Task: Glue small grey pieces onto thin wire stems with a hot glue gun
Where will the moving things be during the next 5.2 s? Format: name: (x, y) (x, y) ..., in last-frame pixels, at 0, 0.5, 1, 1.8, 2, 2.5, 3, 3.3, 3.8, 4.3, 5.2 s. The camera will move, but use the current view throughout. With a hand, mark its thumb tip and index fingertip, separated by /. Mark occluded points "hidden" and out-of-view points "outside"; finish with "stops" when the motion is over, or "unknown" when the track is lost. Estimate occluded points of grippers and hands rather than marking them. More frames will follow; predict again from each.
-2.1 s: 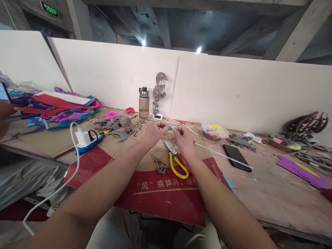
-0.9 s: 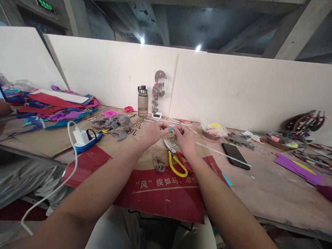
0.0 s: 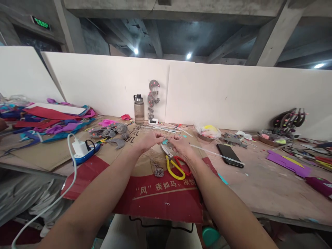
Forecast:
small teal and grey flower piece: (165, 142) (165, 143) (165, 142) (170, 138) stops
left hand: (165, 140)/(165, 142) (165, 141)/(166, 143) (167, 139)/(166, 141) (157, 128)/(156, 133) (158, 129)/(158, 132) (161, 132)/(158, 131) (160, 131)/(157, 131) (159, 132)/(153, 132) (158, 127)/(157, 129) (160, 130)/(155, 130) (159, 130)/(156, 129)
right hand: (168, 138)/(169, 141) (166, 138)/(170, 142) (168, 138)/(172, 141) (173, 137)/(179, 140) stops

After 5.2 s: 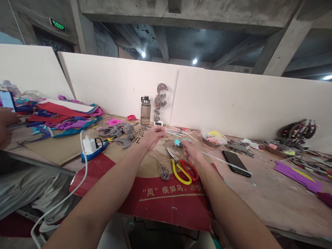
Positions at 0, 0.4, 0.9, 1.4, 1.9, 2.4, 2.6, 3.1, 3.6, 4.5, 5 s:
small teal and grey flower piece: (177, 142) (177, 142) (176, 142) (175, 143) (174, 143) (174, 143) (174, 143) (175, 142) (175, 141) (163, 133) (161, 128)
blue hot glue gun: hidden hidden hidden hidden hidden hidden hidden hidden hidden (183, 147) (186, 140)
left hand: (167, 133)/(164, 131) (165, 132)/(164, 135) (170, 136)/(168, 138) (175, 142)/(175, 142) (175, 142)/(174, 143) (174, 142)/(174, 143) (175, 142)/(174, 143) (175, 141)/(171, 143) (174, 140)/(172, 141) (167, 136)/(165, 137) (164, 131)/(164, 131)

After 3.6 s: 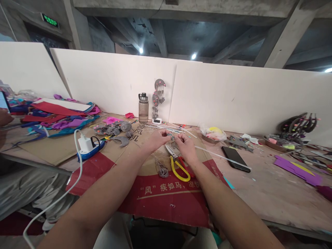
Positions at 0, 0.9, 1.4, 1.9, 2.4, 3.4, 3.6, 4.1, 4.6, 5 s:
small teal and grey flower piece: (173, 138) (161, 130) (158, 126) (157, 123) (156, 123) (156, 124) (156, 124) (156, 124) (155, 124) (158, 126)
blue hot glue gun: hidden (182, 144) (184, 137) (187, 129) (179, 130) (177, 131) (177, 131) (175, 132) (185, 129) (185, 132)
left hand: (172, 137)/(170, 139) (165, 133)/(162, 134) (162, 128)/(161, 128) (158, 126)/(158, 127) (157, 125)/(157, 126) (159, 125)/(158, 128) stops
right hand: (175, 137)/(174, 139) (183, 135)/(183, 140) unknown

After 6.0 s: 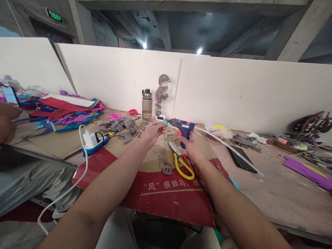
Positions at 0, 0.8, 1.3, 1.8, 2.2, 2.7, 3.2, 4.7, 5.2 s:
blue hot glue gun: (184, 127) (184, 127) (184, 127) (184, 127) (183, 128) (183, 128) (183, 128) (183, 128) (192, 136)

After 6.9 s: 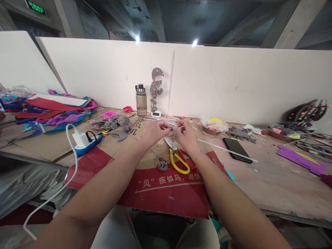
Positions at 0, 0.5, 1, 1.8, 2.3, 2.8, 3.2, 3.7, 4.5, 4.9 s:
right hand: (175, 129)/(175, 125) (175, 129)/(175, 130) (177, 129)/(175, 131) (177, 129)/(176, 131) (175, 129)/(174, 133) (175, 129)/(175, 133) (175, 128)/(176, 133) (175, 128)/(175, 129) stops

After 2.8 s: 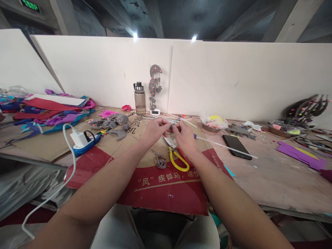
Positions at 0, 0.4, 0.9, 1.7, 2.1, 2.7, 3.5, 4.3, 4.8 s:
small teal and grey flower piece: (172, 127) (171, 127) (171, 127) (170, 128) (168, 127) (171, 126) (166, 123) (128, 108) (150, 110)
left hand: (171, 126)/(170, 127) (171, 126)/(170, 127) (172, 126)/(171, 127) (172, 125)/(171, 128) (171, 124)/(167, 129) (171, 124)/(170, 126) (166, 122)/(164, 124) (129, 107)/(127, 109) (148, 109)/(147, 110)

